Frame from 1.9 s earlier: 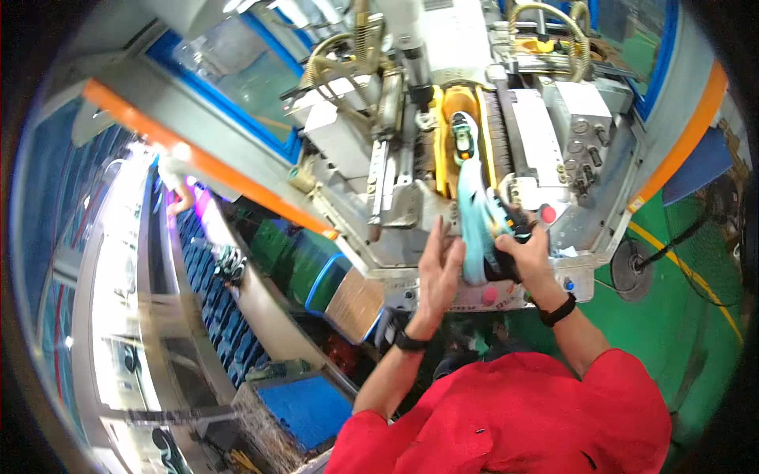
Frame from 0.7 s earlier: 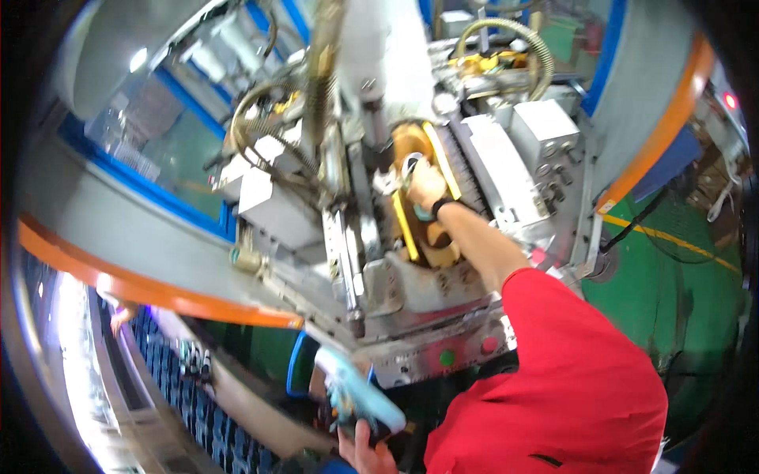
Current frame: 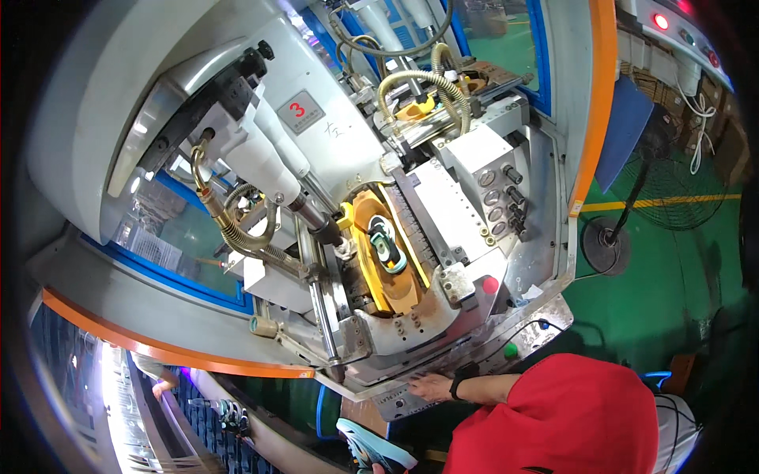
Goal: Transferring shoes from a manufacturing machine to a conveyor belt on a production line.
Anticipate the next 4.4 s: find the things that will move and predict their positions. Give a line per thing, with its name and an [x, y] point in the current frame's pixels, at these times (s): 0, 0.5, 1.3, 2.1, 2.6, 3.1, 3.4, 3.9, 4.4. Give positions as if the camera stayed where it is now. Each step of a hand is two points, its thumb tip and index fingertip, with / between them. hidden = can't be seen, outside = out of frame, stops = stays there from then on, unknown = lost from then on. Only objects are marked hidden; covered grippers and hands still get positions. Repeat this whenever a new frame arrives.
black and turquoise sneaker: [374, 448] [413, 456] outside outside hidden hidden hidden hidden hidden
black and turquoise sneaker: hidden hidden hidden hidden hidden hidden outside [441, 376] [548, 274]
left hand: [372, 464]/[377, 462] [407, 466]/[413, 461] outside outside outside outside outside [494, 412]/[459, 397] [448, 288]/[448, 297]
right hand: [423, 394]/[413, 388] [425, 398]/[415, 391] [392, 432]/[396, 428] unknown

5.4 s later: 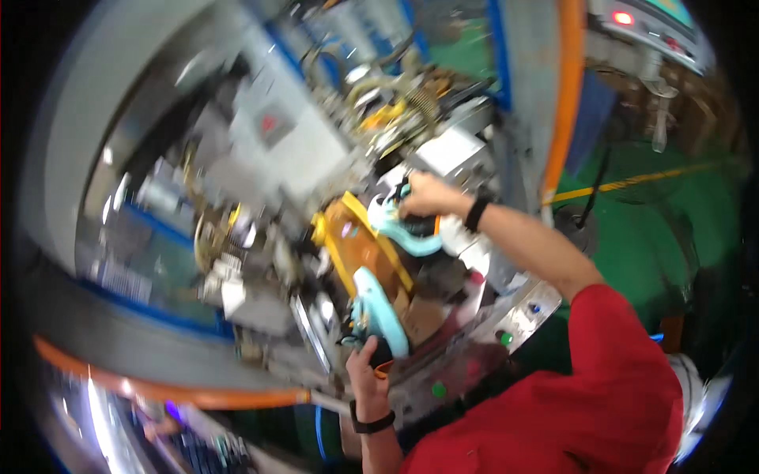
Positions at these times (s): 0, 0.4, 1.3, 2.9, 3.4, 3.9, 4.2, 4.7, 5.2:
black and turquoise sneaker: [407, 220] [376, 246] [355, 252] hidden hidden hidden hidden hidden hidden
black and turquoise sneaker: [375, 318] [355, 438] [368, 437] outside outside outside stops
black and turquoise sneaker: hidden hidden hidden hidden hidden hidden hidden outside [496, 273]
left hand: [370, 341]/[368, 334] [370, 462]/[355, 452] [369, 458]/[384, 450] outside outside outside outside outside [428, 280]/[416, 281]
right hand: [402, 215]/[410, 194] [359, 240]/[364, 230] [417, 390]/[401, 380] unknown

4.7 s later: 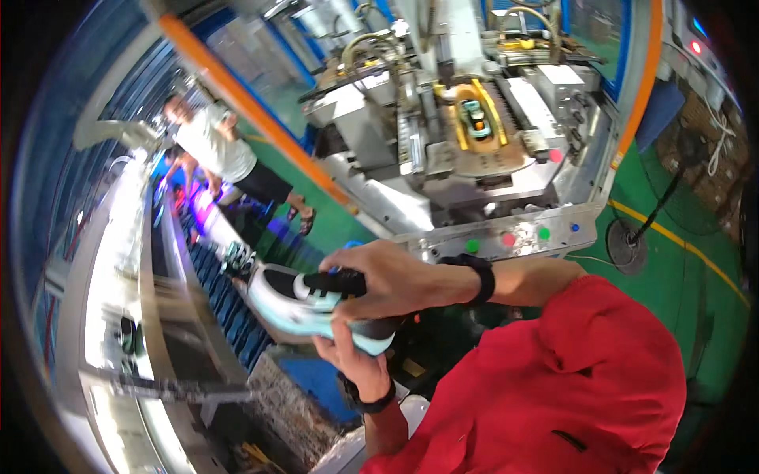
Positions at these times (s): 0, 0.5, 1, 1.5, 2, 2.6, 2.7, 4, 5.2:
black and turquoise sneaker: [318, 306] [539, 117] [553, 92] [476, 116] [468, 112] [468, 112] hidden hidden hidden
black and turquoise sneaker: [476, 118] [476, 118] [475, 120] [400, 215] [414, 328] [425, 453] [422, 470] hidden hidden
black and turquoise sneaker: hidden hidden hidden hidden hidden hidden hidden outside [595, 124]
left hand: [333, 325]/[320, 304] [483, 128]/[472, 134] [471, 123]/[462, 125] [395, 234]/[388, 227] [442, 337]/[423, 334] [429, 456]/[429, 455] [423, 473]/[423, 473] outside [541, 126]/[528, 129]
right hand: [351, 310]/[333, 268] [549, 132]/[552, 114] [557, 96]/[564, 85] [471, 109]/[476, 103] [460, 224]/[460, 223] [323, 274]/[318, 271] [242, 329]/[235, 327] outside [600, 138]/[601, 127]

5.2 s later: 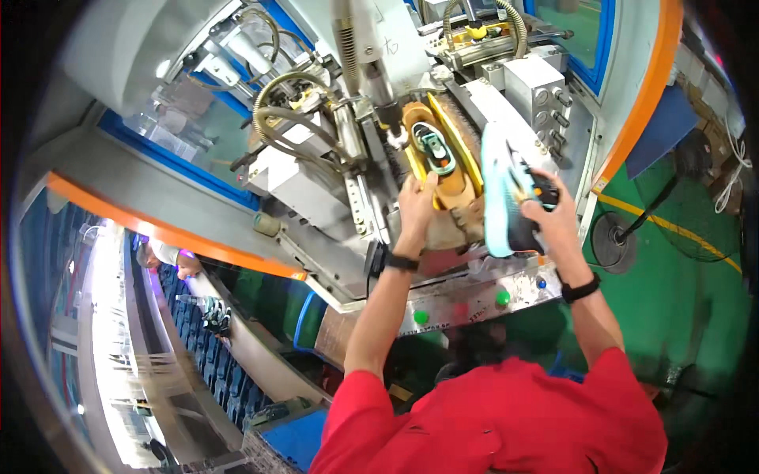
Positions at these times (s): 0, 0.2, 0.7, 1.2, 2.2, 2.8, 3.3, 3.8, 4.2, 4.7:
black and turquoise sneaker: [512, 192] [556, 173] [423, 144] [384, 147] hidden hidden hidden hidden hidden hidden
black and turquoise sneaker: [433, 148] [421, 145] [372, 237] [318, 412] outside outside hidden hidden hidden hidden
black and turquoise sneaker: hidden hidden hidden hidden hidden outside outside outside [400, 450] [651, 163]
left hand: [438, 179]/[427, 177] [439, 153]/[412, 153] [372, 266]/[373, 251] [362, 436]/[339, 429] outside outside outside outside [399, 427]/[375, 395] [541, 142]/[514, 141]
right hand: [525, 207]/[532, 176] [571, 186]/[580, 158] [420, 135]/[432, 124] [388, 198]/[389, 186] [206, 437]/[201, 434] outside outside outside [441, 423]/[411, 360] [649, 177]/[650, 153]

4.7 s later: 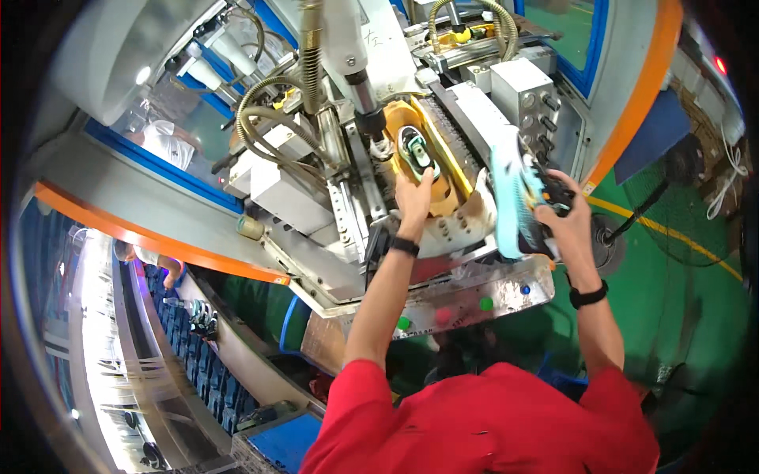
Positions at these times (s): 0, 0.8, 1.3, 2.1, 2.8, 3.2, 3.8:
black and turquoise sneaker: [525, 199] [381, 165] [350, 197] hidden hidden hidden hidden
black and turquoise sneaker: [416, 152] [287, 315] [314, 447] outside outside outside outside
left hand: [428, 174]/[406, 173] [313, 356]/[309, 331] [352, 456]/[345, 451] outside outside outside outside
right hand: [537, 209]/[548, 177] [382, 144]/[393, 134] [365, 307]/[362, 303] [219, 456]/[213, 456] unknown

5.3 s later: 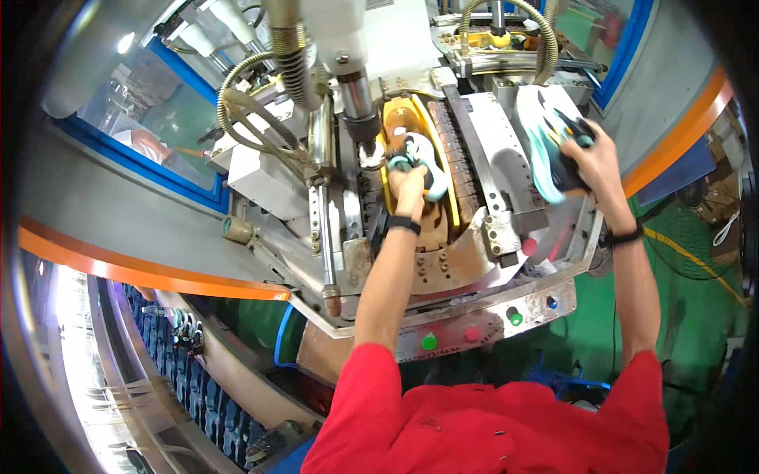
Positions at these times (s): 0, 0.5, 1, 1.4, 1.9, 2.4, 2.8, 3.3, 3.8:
black and turquoise sneaker: [553, 142] [413, 162] [409, 177] [409, 177] hidden hidden hidden hidden hidden
black and turquoise sneaker: [419, 166] [341, 378] [370, 450] outside outside outside outside stops
black and turquoise sneaker: hidden hidden hidden hidden hidden outside hidden outside [550, 354]
left hand: [428, 171]/[418, 170] [346, 413]/[335, 397] [380, 463]/[376, 457] outside outside outside outside outside [541, 371]/[498, 346]
right hand: [567, 147]/[575, 127] [405, 147]/[416, 136] [401, 325]/[400, 324] [389, 314]/[383, 311] outside outside unknown

